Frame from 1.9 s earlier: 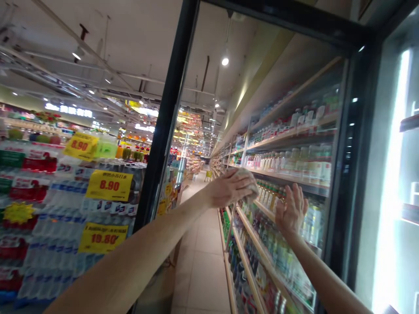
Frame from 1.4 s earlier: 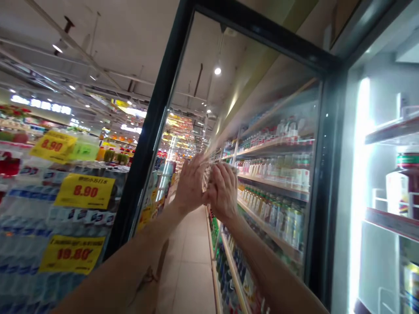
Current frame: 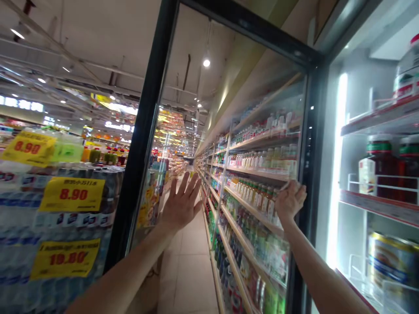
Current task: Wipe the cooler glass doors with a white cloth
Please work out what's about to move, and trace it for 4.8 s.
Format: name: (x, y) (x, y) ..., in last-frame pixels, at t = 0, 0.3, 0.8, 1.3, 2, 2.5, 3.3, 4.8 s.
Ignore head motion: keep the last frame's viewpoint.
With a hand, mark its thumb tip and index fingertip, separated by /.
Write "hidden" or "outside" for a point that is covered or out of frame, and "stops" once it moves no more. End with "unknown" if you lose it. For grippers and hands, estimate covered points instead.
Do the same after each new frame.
white cloth: (292, 189) (243, 197) (246, 206) (242, 216) (278, 227) (281, 235) (243, 214) (243, 254)
left hand: (203, 200)/(203, 179) (201, 204)/(204, 185) (202, 213)/(209, 195) (200, 224)/(206, 205) (199, 234)/(203, 215) stops
right hand: (276, 191)/(282, 179) (247, 205)/(244, 190) (247, 214)/(244, 201) (240, 224)/(237, 211) (264, 231)/(271, 217) (269, 238)/(275, 225) (240, 223)/(237, 213) (243, 266)/(239, 248)

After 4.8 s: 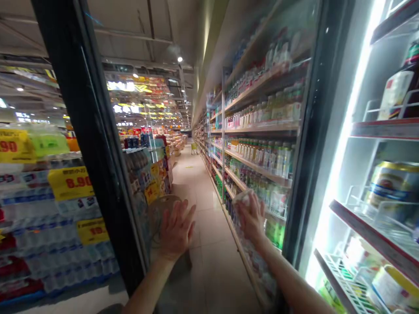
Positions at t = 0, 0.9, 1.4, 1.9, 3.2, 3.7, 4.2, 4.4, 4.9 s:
white cloth: (244, 202) (224, 216) (212, 215) (203, 206) (264, 146) (299, 137) (264, 125) (273, 115) (198, 160)
right hand: (245, 210)/(241, 198) (226, 229)/(219, 218) (215, 228)/(206, 219) (210, 217)/(198, 209) (250, 158)/(251, 144) (289, 138)/(295, 129) (260, 139)/(263, 127) (265, 124)/(272, 111) (213, 158)/(208, 136)

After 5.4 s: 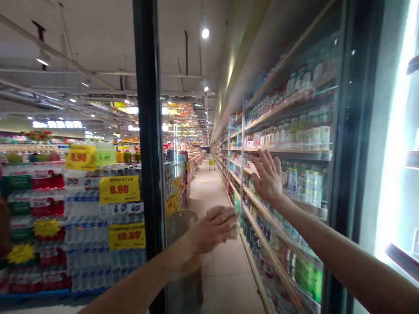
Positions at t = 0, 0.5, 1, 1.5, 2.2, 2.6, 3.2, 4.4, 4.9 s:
white cloth: (224, 222) (229, 191) (231, 159) (217, 135) (190, 117) (198, 123) (231, 151) (316, 124) (272, 127)
left hand: (225, 224)/(235, 216) (228, 187)/(238, 178) (234, 162)/(239, 149) (220, 139)/(225, 126) (202, 125)/(202, 108) (203, 128)/(204, 112) (227, 150)/(233, 130) (211, 147)/(206, 128) (209, 146)/(206, 128)
right hand: (254, 173)/(250, 157) (254, 177)/(250, 163) (254, 177)/(250, 163) (255, 177)/(257, 160) (256, 177)/(256, 161) (255, 177)/(255, 161) (240, 169)/(240, 151) (303, 127)/(308, 115) (271, 141)/(263, 133)

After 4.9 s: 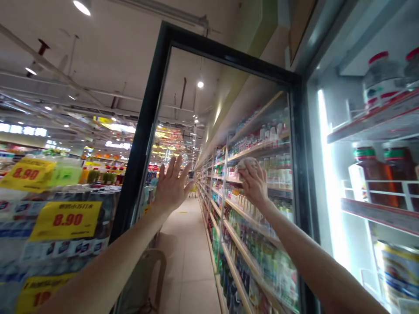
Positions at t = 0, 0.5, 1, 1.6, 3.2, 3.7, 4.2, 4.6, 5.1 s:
white cloth: (247, 168) (265, 175) (251, 178) (254, 191) (233, 223) (250, 225) (268, 228) (265, 216) (275, 241)
left hand: (192, 180)/(191, 164) (193, 182)/(194, 165) (194, 197)/(196, 178) (189, 209)/(187, 190) (186, 245)/(186, 224) (186, 247)/(187, 224) (173, 269)/(179, 247) stops
right hand: (246, 180)/(240, 172) (254, 182)/(253, 171) (242, 186)/(243, 172) (250, 197)/(253, 185) (228, 235)/(227, 222) unknown

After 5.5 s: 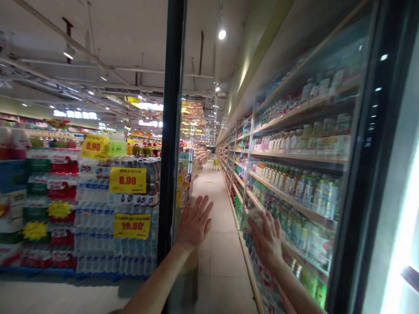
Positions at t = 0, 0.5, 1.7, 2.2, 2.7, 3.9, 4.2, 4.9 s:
white cloth: (255, 222) (243, 225) (267, 189) (251, 187) (224, 180) (253, 161) (349, 159) (325, 146)
left hand: (209, 217)/(214, 202) (209, 217)/(214, 202) (210, 216)/(214, 201) (204, 217)/(210, 202) (191, 218)/(192, 201) (212, 194)/(213, 177) (214, 193)/(215, 175) (212, 190)/(213, 174)
right hand: (259, 230)/(252, 217) (252, 232)/(243, 219) (260, 204)/(255, 190) (246, 205)/(239, 192) (223, 200)/(214, 189) (251, 176)/(244, 163) (331, 160)/(339, 141) unknown

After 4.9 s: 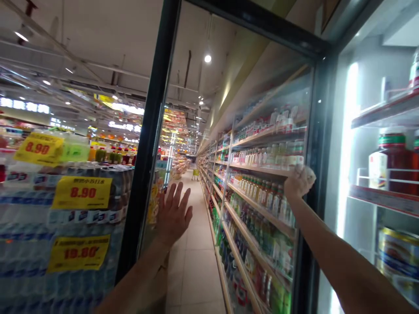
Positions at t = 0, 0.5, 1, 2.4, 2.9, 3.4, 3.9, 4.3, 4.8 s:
white cloth: (286, 166) (273, 157) (233, 177) (177, 173) (174, 153) (189, 132) (200, 140) (199, 139) (188, 147)
left hand: (189, 205)/(191, 189) (194, 204)/(191, 187) (197, 205)/(190, 184) (188, 186)/(191, 178) (190, 167)/(190, 156) (206, 147)/(207, 135) (211, 153)/(214, 141) (214, 151)/(217, 139) (205, 167)/(208, 155)

